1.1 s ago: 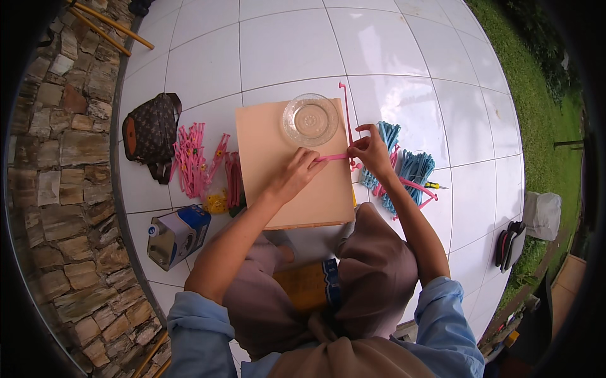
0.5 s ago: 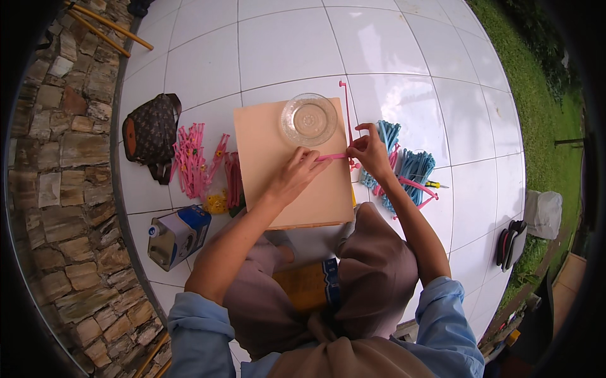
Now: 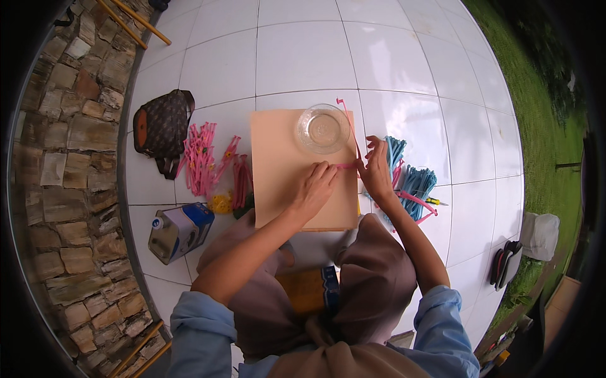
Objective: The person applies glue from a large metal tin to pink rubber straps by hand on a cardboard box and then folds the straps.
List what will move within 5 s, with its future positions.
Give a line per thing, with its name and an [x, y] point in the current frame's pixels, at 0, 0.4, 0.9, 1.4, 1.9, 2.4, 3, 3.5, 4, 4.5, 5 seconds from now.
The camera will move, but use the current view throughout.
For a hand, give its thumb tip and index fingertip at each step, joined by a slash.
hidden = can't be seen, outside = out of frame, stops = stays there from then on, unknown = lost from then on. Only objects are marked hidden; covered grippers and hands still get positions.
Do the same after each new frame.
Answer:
bunch of pink rubber straps: [354, 163] [346, 165] [342, 153] [344, 150] [345, 150] [345, 151] [336, 161] [334, 161] [335, 161] [374, 163] [354, 326]
left hand: [328, 184]/[338, 168] [325, 185]/[340, 164] [327, 184]/[340, 165] [328, 182]/[338, 168] [328, 183]/[335, 171] [324, 183]/[337, 167] [320, 182]/[336, 166] [320, 183]/[334, 168] [320, 184]/[334, 170] [299, 186]/[305, 186] [362, 301]/[382, 318]
right hand: [360, 161]/[366, 137] [350, 145]/[330, 124] [349, 148]/[330, 130] [348, 154]/[332, 140] [347, 154]/[337, 143] [358, 165]/[350, 152] [358, 176]/[353, 171] [357, 173]/[352, 166] [358, 165]/[357, 149] [387, 183]/[406, 151] [459, 258]/[496, 188]

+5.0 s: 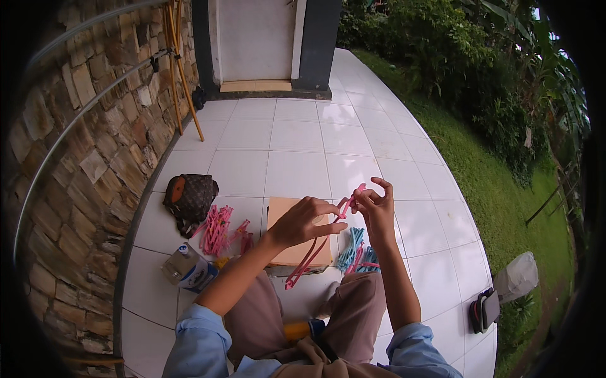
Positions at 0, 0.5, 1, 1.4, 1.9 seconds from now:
bunch of pink rubber straps: [331, 225] [326, 213] [312, 243] [295, 238] [298, 240]
left hand: [334, 229]/[342, 224] [323, 222]/[317, 212] [298, 229]/[300, 226] [287, 233]/[291, 224] [183, 237]/[177, 234]
right hand: [357, 191]/[371, 180] [376, 207]/[367, 201] [346, 219]/[344, 216] [294, 256]/[297, 249] [253, 251]/[252, 250]

